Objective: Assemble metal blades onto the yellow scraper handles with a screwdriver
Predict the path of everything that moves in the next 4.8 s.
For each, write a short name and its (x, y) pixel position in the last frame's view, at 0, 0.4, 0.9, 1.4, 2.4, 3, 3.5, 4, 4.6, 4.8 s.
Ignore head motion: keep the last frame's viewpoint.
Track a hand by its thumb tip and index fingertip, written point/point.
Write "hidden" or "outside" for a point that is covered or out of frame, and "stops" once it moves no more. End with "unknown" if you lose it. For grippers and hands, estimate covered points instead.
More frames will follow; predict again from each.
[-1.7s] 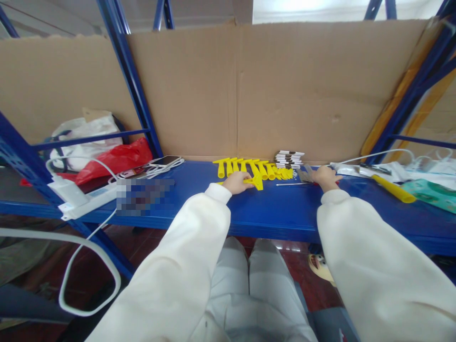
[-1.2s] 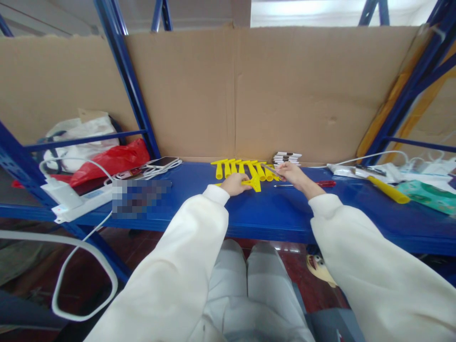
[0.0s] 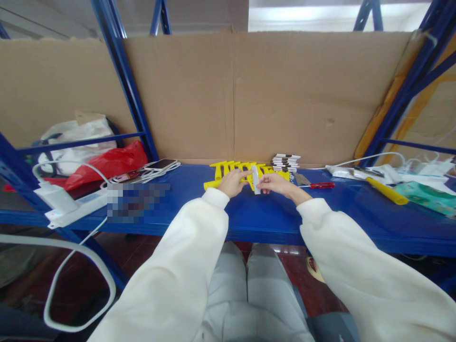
yellow scraper handle: (247, 180) (248, 177) (249, 180) (250, 181) (253, 187) stops
metal scraper blade: (256, 181) (258, 177) (258, 177) (258, 178) (264, 184) stops
left hand: (245, 182)/(252, 172) (246, 181)/(254, 171) (248, 183)/(256, 173) (248, 183)/(256, 176) (253, 189)/(261, 186) (254, 190)/(266, 185) stops
right hand: (253, 188)/(258, 186) (253, 184)/(261, 184) (252, 181)/(261, 183) (253, 185)/(262, 187) (259, 188)/(265, 186) (257, 176)/(267, 182) (258, 175)/(268, 181) (257, 177)/(266, 180) (255, 175)/(265, 178) (256, 174)/(266, 178)

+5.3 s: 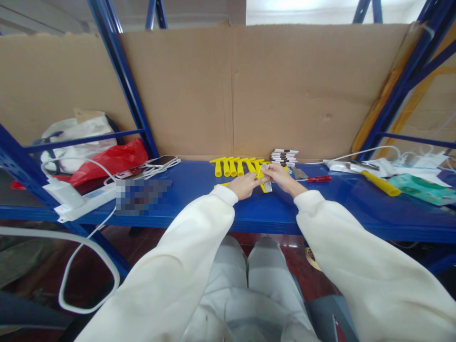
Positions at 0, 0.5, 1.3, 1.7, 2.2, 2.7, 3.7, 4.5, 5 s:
metal scraper blade: (267, 181) (267, 182) (266, 179) (267, 177) (265, 174) (261, 170) (261, 170) (264, 165) (258, 170)
left hand: (251, 184)/(268, 177) (252, 184)/(270, 177) (251, 182)/(265, 179) (252, 183)/(265, 180) (249, 182)/(263, 179) (248, 178)/(259, 173) (250, 178)/(258, 170) (248, 177)/(253, 165) (248, 177)/(254, 165)
right hand: (256, 167)/(266, 172) (256, 165)/(267, 172) (254, 167)/(263, 171) (255, 163)/(264, 171) (256, 167)/(262, 172) (255, 179)/(261, 179) (255, 180)/(263, 181) (256, 171)/(265, 175) (253, 175)/(264, 178)

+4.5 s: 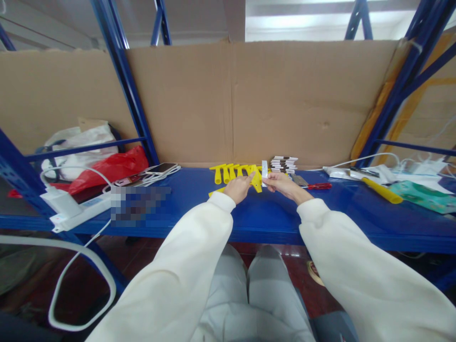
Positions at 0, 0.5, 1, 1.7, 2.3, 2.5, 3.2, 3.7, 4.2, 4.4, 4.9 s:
metal scraper blade: (264, 173) (259, 177) (259, 178) (260, 183) (266, 187) stops
left hand: (248, 185)/(253, 173) (249, 185)/(254, 173) (248, 185)/(255, 172) (249, 188)/(258, 183) (252, 191)/(265, 187) (253, 191)/(265, 187) (252, 190)/(261, 183) (254, 193)/(261, 188) stops
right hand: (257, 179)/(266, 182) (253, 183)/(264, 186) (253, 183)/(264, 187) (253, 189)/(264, 192) (258, 178)/(266, 182) (258, 178)/(266, 182) (286, 179)/(282, 178) (276, 180)/(281, 178) (286, 173)/(287, 173) (295, 165)/(294, 166) (280, 167)/(283, 170)

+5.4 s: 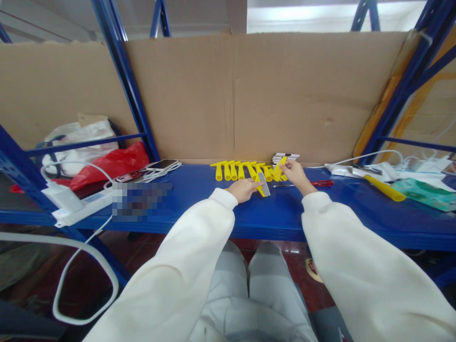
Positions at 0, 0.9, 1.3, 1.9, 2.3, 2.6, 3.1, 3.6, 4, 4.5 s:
yellow scraper handle: (257, 187) (256, 186) (255, 186) (255, 186) (256, 187) (256, 185) (256, 183) (256, 183) (255, 183) (251, 172)
small yellow clamp plate: (281, 164) (269, 169) (262, 181) (261, 182) (262, 185) (263, 184) (262, 181) (262, 181) (262, 182) (260, 172)
left hand: (255, 189)/(263, 184) (254, 189)/(262, 171) (253, 189)/(259, 167) (254, 189)/(261, 167) (255, 189)/(264, 174) (255, 187)/(261, 180) (254, 185)/(260, 177) (253, 184)/(259, 178) (253, 184)/(259, 178) (250, 174)/(252, 177)
right hand: (278, 165)/(282, 167) (269, 172)/(272, 170) (259, 181)/(269, 181) (261, 183)/(269, 184) (260, 184)/(269, 185) (259, 176)/(269, 177) (256, 177)/(267, 179) (255, 177)/(267, 180) (255, 176)/(266, 180) (260, 169)/(268, 175)

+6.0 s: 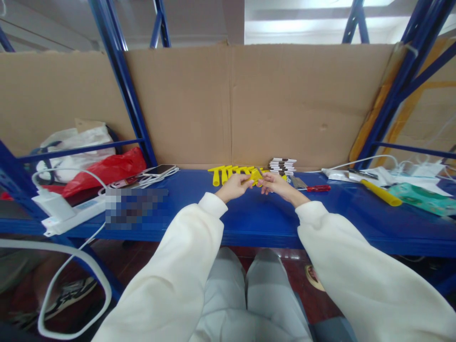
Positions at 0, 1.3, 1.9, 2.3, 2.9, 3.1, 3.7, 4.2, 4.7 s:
yellow scraper handle: (249, 180) (251, 181) (254, 183) (256, 188) stops
small yellow clamp plate: (257, 177) (259, 178) (260, 180) (263, 187) (262, 189) (263, 188) (263, 185) (265, 188) (265, 189)
left hand: (253, 181)/(251, 189) (253, 185)/(259, 183) (254, 186)/(258, 183) (255, 191)/(258, 185) (252, 191)/(260, 187) (254, 189)/(260, 185) (255, 188)/(260, 183) (256, 191)/(262, 186) (256, 191)/(263, 187)
right hand: (252, 183)/(258, 180) (254, 183)/(258, 177) (265, 181)/(264, 174) (259, 181)/(264, 183) (276, 178)/(274, 179) (293, 180)/(287, 178) (287, 185)/(280, 186) (281, 187)/(280, 188) (282, 187)/(281, 186)

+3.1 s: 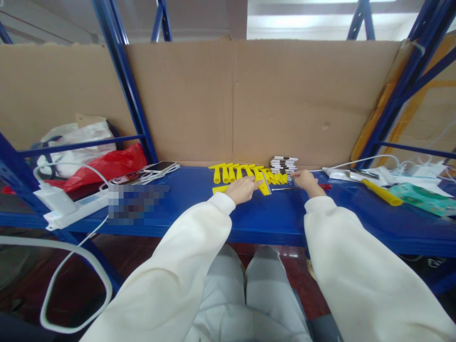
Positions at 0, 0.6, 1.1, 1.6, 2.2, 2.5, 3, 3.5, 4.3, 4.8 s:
yellow scraper handle: (257, 186) (259, 183) (260, 186) (260, 186) (257, 183) (257, 184) (257, 184) (256, 181) (256, 178) (249, 169)
small yellow clamp plate: (264, 185) (264, 183) (266, 186) (265, 186) (263, 183) (262, 184) (261, 183) (261, 180) (261, 174) (257, 161)
left hand: (255, 186)/(261, 183) (256, 186)/(261, 181) (257, 188)/(263, 184) (257, 189)/(263, 185) (253, 186)/(260, 180) (252, 186)/(259, 181) (252, 185)/(258, 180) (252, 183)/(258, 176) (249, 188)/(265, 182) (252, 176)/(259, 159)
right hand: (294, 178)/(287, 176) (288, 183)/(281, 184) (282, 185)/(281, 186) (282, 186)/(282, 184) (261, 184)/(263, 186) (262, 185)/(262, 187) (260, 185)/(261, 185) (261, 179)/(263, 178) (264, 184)/(265, 184) (285, 169)/(282, 169)

